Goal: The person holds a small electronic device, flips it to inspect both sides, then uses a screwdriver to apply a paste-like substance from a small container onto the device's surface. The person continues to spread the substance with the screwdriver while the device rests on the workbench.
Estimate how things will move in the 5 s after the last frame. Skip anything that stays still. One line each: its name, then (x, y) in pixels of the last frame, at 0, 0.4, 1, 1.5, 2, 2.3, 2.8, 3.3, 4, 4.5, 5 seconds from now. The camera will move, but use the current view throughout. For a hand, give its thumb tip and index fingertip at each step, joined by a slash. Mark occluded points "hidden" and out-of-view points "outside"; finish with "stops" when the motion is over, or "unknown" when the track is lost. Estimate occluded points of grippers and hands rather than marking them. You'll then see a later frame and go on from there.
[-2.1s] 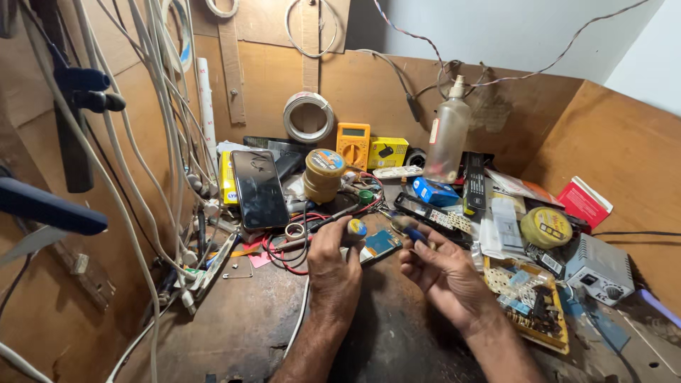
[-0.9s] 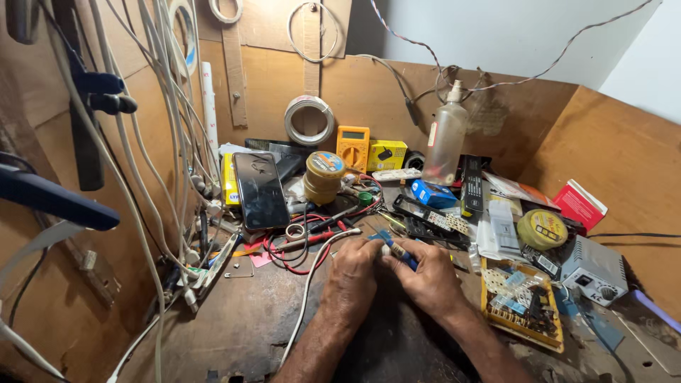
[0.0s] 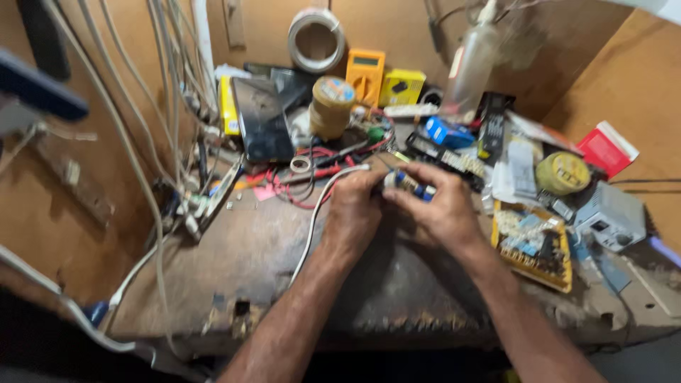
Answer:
blue-handled screwdriver: (415, 187) (412, 185) (409, 190) (416, 189) (468, 186) (462, 182) (420, 193) (404, 189) (409, 189) stops
small solder paste jar with blue label: hidden hidden hidden hidden (366, 171) (362, 175) (368, 177) (371, 177) (369, 177) (366, 176) (288, 169)
left hand: (383, 190)/(391, 176) (383, 188)/(388, 179) (377, 193)/(387, 177) (384, 196)/(392, 183) (371, 182)/(369, 156) (364, 184)/(367, 163) (366, 183)/(372, 159) (366, 185)/(374, 159) (365, 187)/(372, 160) (366, 184)/(370, 161) (294, 182)/(282, 160)
right hand: (387, 182)/(393, 167) (388, 189)/(399, 167) (382, 190)/(393, 166) (394, 192)/(402, 182) (450, 193)/(469, 183) (449, 179)/(450, 180) (405, 198)/(401, 181) (392, 191)/(390, 180) (412, 188)/(405, 190) (419, 187)/(408, 187) (420, 192)/(413, 191)

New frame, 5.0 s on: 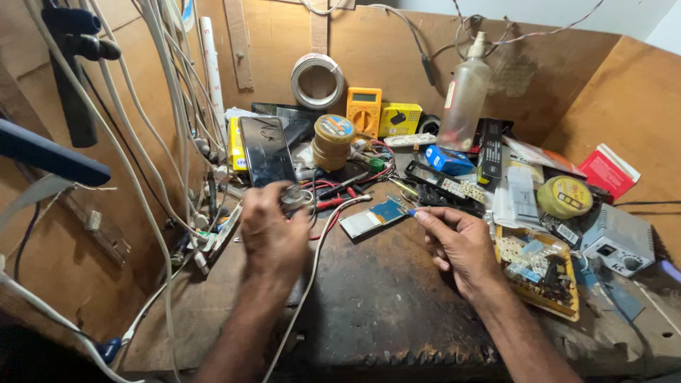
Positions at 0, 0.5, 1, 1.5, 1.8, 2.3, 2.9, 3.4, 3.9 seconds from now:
blue-handled screwdriver: (416, 214) (418, 217) (419, 232) (417, 235) (416, 242) (415, 241) (416, 235) (415, 239) (416, 241)
small solder paste jar with blue label: (294, 199) (261, 223) stops
left hand: (299, 211)/(287, 191) (277, 230)/(246, 201) (379, 232)/(368, 192) (375, 230)/(359, 197) stops
right hand: (424, 218)/(417, 217) (423, 221)/(418, 218) (411, 230)/(412, 220) (406, 235)/(407, 222) (410, 246)/(406, 231) (412, 246)/(408, 231) (413, 229)/(413, 226) (417, 232)/(420, 232) (416, 237)/(415, 233)

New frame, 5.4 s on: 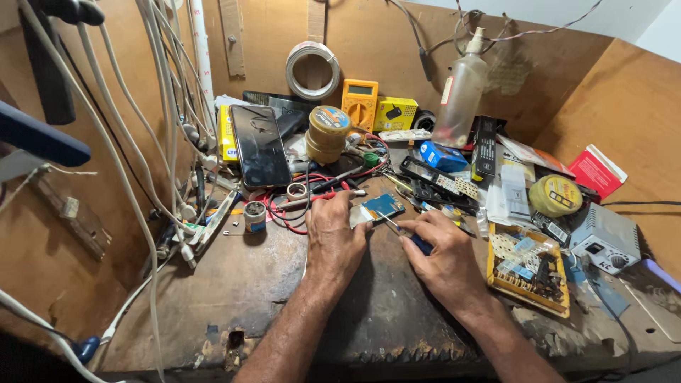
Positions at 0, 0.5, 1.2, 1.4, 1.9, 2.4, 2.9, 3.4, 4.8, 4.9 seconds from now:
right hand: (403, 241)/(401, 226) (404, 240)/(401, 226) (407, 240)/(406, 230) (403, 236)/(403, 226) (405, 229)/(405, 223) (410, 227)/(411, 221) (404, 235)/(404, 219) (396, 240)/(391, 226) (409, 245)/(403, 229) (407, 235)/(405, 222)

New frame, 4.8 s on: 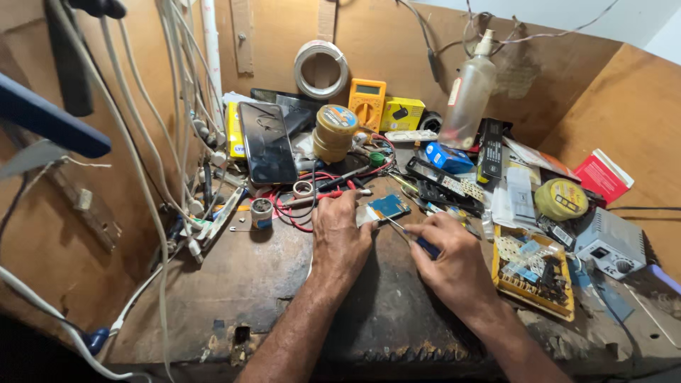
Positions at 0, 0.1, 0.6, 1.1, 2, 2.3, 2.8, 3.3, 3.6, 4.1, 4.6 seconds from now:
right hand: (413, 246)/(407, 229) (412, 236)/(409, 223) (413, 234)/(414, 227) (411, 226)/(408, 222) (408, 223)/(409, 215) (404, 226)/(405, 218) (409, 229)/(408, 222) (414, 232)/(413, 223) (407, 234)/(407, 226) stops

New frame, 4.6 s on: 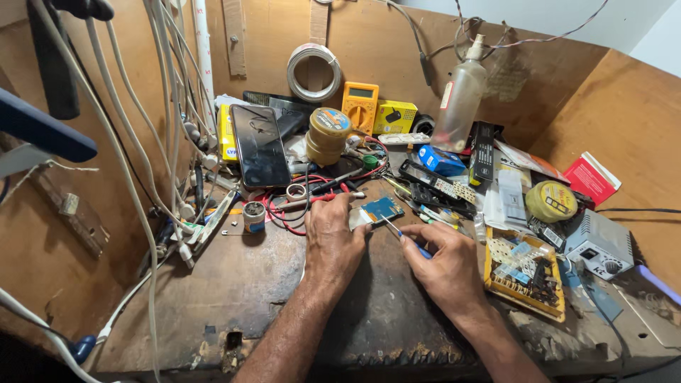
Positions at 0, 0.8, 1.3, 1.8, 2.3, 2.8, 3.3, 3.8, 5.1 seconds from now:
blue-handled screwdriver: (410, 242) (408, 244) (414, 233) (409, 224) (413, 225) (435, 207) (427, 219) (426, 212) (402, 167)
amber flux paste jar: (328, 133) (328, 133) (328, 133) (328, 133) (333, 134) (390, 195) (399, 213) (391, 217) (350, 177)
flux jar lid with blue and orange label: (331, 119) (331, 119) (331, 119) (331, 119) (333, 123) (402, 190) (411, 212) (404, 215) (385, 168)
left hand: (367, 227)/(353, 198) (367, 227)/(353, 199) (368, 227)/(352, 197) (364, 197)/(340, 164) (346, 142)/(308, 97) (394, 212)/(389, 158) (404, 236)/(395, 187) (405, 238)/(396, 188) (378, 200)/(341, 155)
right hand: (403, 241)/(403, 231) (404, 245)/(403, 233) (410, 233)/(411, 222) (400, 223)/(408, 208) (402, 217)/(410, 206) (421, 208)/(428, 202) (393, 234)/(408, 207) (404, 223)/(399, 209) (374, 183)/(394, 160)

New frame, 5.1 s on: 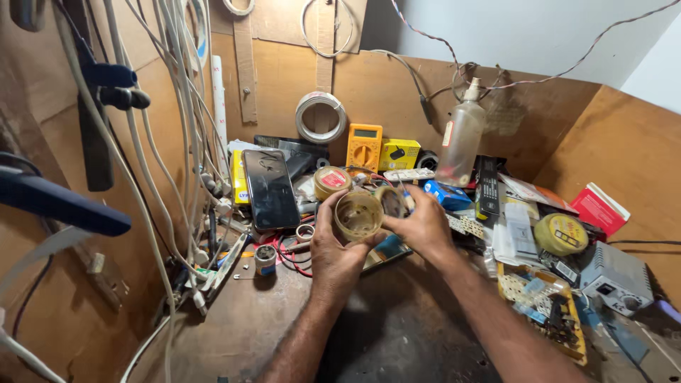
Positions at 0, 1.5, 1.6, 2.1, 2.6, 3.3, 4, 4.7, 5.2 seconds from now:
blue-handled screwdriver: (409, 200) (396, 228) (396, 228) (399, 229) (401, 233) (424, 245) (432, 248) (418, 271) (413, 276)
amber flux paste jar: (358, 215) (364, 223) (363, 223) (364, 226) (366, 227) (356, 221) (370, 194) stops
flux jar lid with blue and orange label: (392, 202) (378, 212) stops
left hand: (387, 236)/(348, 192) (384, 242)/(358, 199) (384, 244)/(359, 199) (384, 244)/(360, 200) (385, 247)/(360, 200) (379, 231)/(335, 200) (375, 211)/(357, 179) (370, 267)/(355, 229) (371, 266)/(354, 227)
right hand: (381, 216)/(400, 193) (382, 227)/(381, 219) (382, 227)/(382, 219) (385, 228)/(382, 222) (386, 235)/(383, 226) (428, 234)/(416, 233) (422, 245)/(426, 240) (410, 263)/(410, 257) (404, 271)/(404, 262)

